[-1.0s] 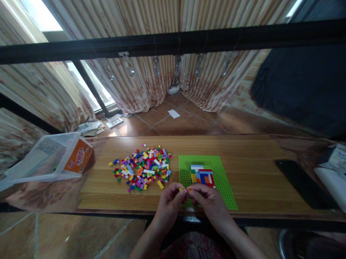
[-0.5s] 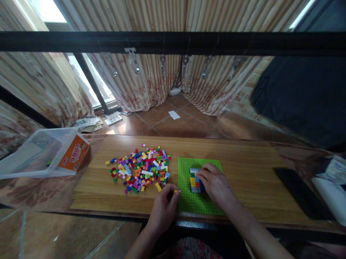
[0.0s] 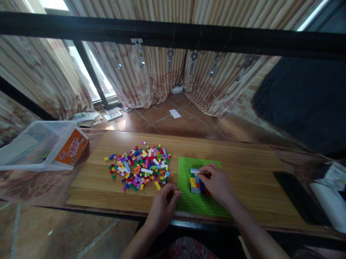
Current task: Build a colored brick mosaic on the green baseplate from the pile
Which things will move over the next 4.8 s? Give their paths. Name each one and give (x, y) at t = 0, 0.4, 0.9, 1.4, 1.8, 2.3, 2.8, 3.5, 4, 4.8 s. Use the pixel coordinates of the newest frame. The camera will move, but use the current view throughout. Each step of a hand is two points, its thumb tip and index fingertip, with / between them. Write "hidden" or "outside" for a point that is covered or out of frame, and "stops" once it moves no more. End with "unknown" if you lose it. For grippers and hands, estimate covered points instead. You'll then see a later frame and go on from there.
small yellow brick: (176, 192) (176, 192) (175, 192) (167, 187) (162, 188) (156, 190) (158, 188) stops
small pink brick: (180, 193) (180, 194) (179, 192) (170, 187) (167, 186) hidden hidden hidden hidden hidden
small orange brick: hidden hidden hidden (171, 195) (170, 194) (161, 191) (162, 193) (163, 197) stops
left hand: (180, 193)/(180, 195) (180, 193)/(180, 196) (179, 193)/(179, 195) (172, 187)/(171, 188) (170, 187)/(171, 186) (160, 195)/(158, 187) (161, 193)/(159, 188) stops
right hand: (200, 173)/(200, 174) (200, 171)/(201, 171) (199, 171)/(199, 170) (179, 189)/(176, 188) (171, 188)/(170, 188) (164, 177)/(163, 180) (161, 190)/(159, 191) (202, 176)/(199, 177) (197, 174)/(196, 177) (198, 176)/(194, 176)

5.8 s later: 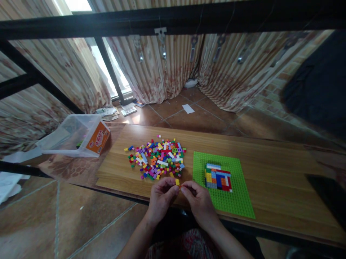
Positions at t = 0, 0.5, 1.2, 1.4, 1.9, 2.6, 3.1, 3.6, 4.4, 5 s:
small yellow brick: (177, 182) (179, 185) (178, 183) (178, 183) (178, 184) (179, 183) (178, 189) (179, 188) (169, 180) (182, 185)
small orange brick: (180, 188) (181, 192) (215, 174) (214, 172) (213, 170) (214, 171) hidden hidden hidden (215, 170)
left hand: (179, 188)/(176, 184) (180, 191)/(179, 187) (179, 188)/(178, 185) (180, 189)/(179, 184) (180, 189)/(179, 184) (180, 189)/(178, 184) (179, 193)/(179, 185) (179, 193)/(180, 186) (177, 178)/(176, 177) (193, 187)/(189, 188)
right hand: (182, 187)/(179, 189) (182, 191)/(181, 195) (218, 174)/(215, 176) (217, 173)/(215, 176) (216, 171)/(213, 174) (219, 176)/(212, 172) (183, 174)/(179, 172) (180, 169)/(177, 169) (178, 176)/(173, 177) (193, 184)/(191, 191)

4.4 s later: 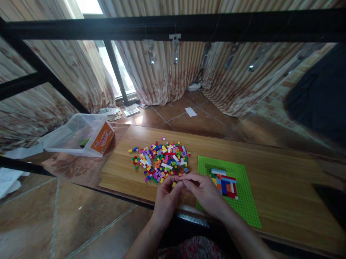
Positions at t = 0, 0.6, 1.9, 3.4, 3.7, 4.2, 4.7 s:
small yellow brick: (174, 185) (188, 191) (184, 187) hidden hidden hidden hidden
small orange brick: hidden (198, 191) (195, 185) (186, 181) (190, 183) (190, 183) hidden
left hand: (183, 183)/(181, 182) (199, 192)/(195, 194) (194, 188)/(190, 186) (180, 174)/(177, 175) (175, 172)/(173, 166) (185, 178)/(181, 169) (187, 183)/(185, 180)
right hand: (183, 180)/(178, 181) (199, 190)/(196, 197) (221, 181)/(215, 178) (188, 178)/(185, 181) (189, 178)/(185, 179) (210, 188)/(204, 189) (197, 190)/(191, 183)

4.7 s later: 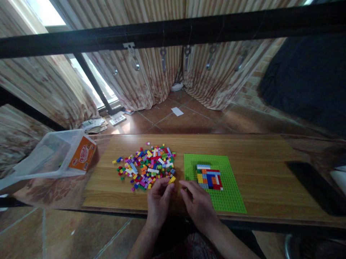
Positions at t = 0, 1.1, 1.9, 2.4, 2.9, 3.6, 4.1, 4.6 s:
narrow yellow brick: (172, 180) (213, 178) (208, 179) (209, 177) stops
left hand: (173, 185)/(171, 182) (181, 190)/(182, 188) (201, 186)/(206, 178) (201, 187)/(206, 176) stops
right hand: (184, 189)/(177, 184) (218, 181)/(217, 182) (209, 183)/(209, 179) stops

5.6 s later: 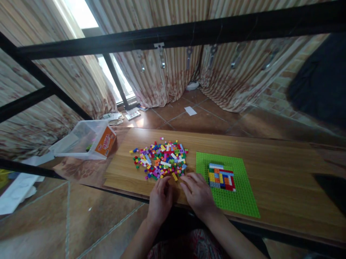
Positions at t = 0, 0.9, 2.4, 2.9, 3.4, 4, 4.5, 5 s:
long white brick: (165, 164) (165, 164) (208, 181) (236, 182) (239, 181) (230, 176) (225, 177) (225, 179)
left hand: (170, 187)/(172, 179) (156, 172)/(157, 166) (185, 187)/(182, 188) (176, 177)/(173, 177) (173, 176)/(171, 172) (203, 186)/(205, 181) (212, 191)/(217, 183) (213, 192)/(216, 182)
right hand: (182, 182)/(180, 181) (175, 171)/(173, 170) (218, 183)/(210, 180) (246, 186)/(239, 185) (249, 188)/(241, 184) (237, 183)/(232, 182) (227, 183)/(224, 182) (231, 177)/(227, 184)

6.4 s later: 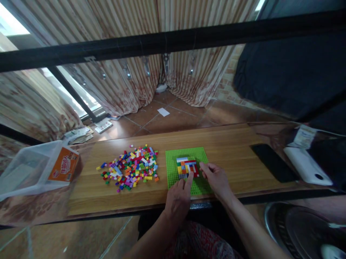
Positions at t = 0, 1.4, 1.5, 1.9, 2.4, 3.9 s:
long light blue brick: hidden (113, 174) (113, 174) (113, 174) (114, 174) (176, 184)
left hand: (186, 188)/(191, 174) (120, 196)/(119, 187) (116, 191)/(114, 184) (94, 177)/(92, 170) (103, 170)/(103, 159) (109, 169)/(104, 162)
right hand: (200, 163)/(201, 174) (146, 185)/(143, 185) (146, 184)/(144, 185) (146, 181)/(144, 180) (115, 177)/(116, 177) (179, 189)/(180, 191)

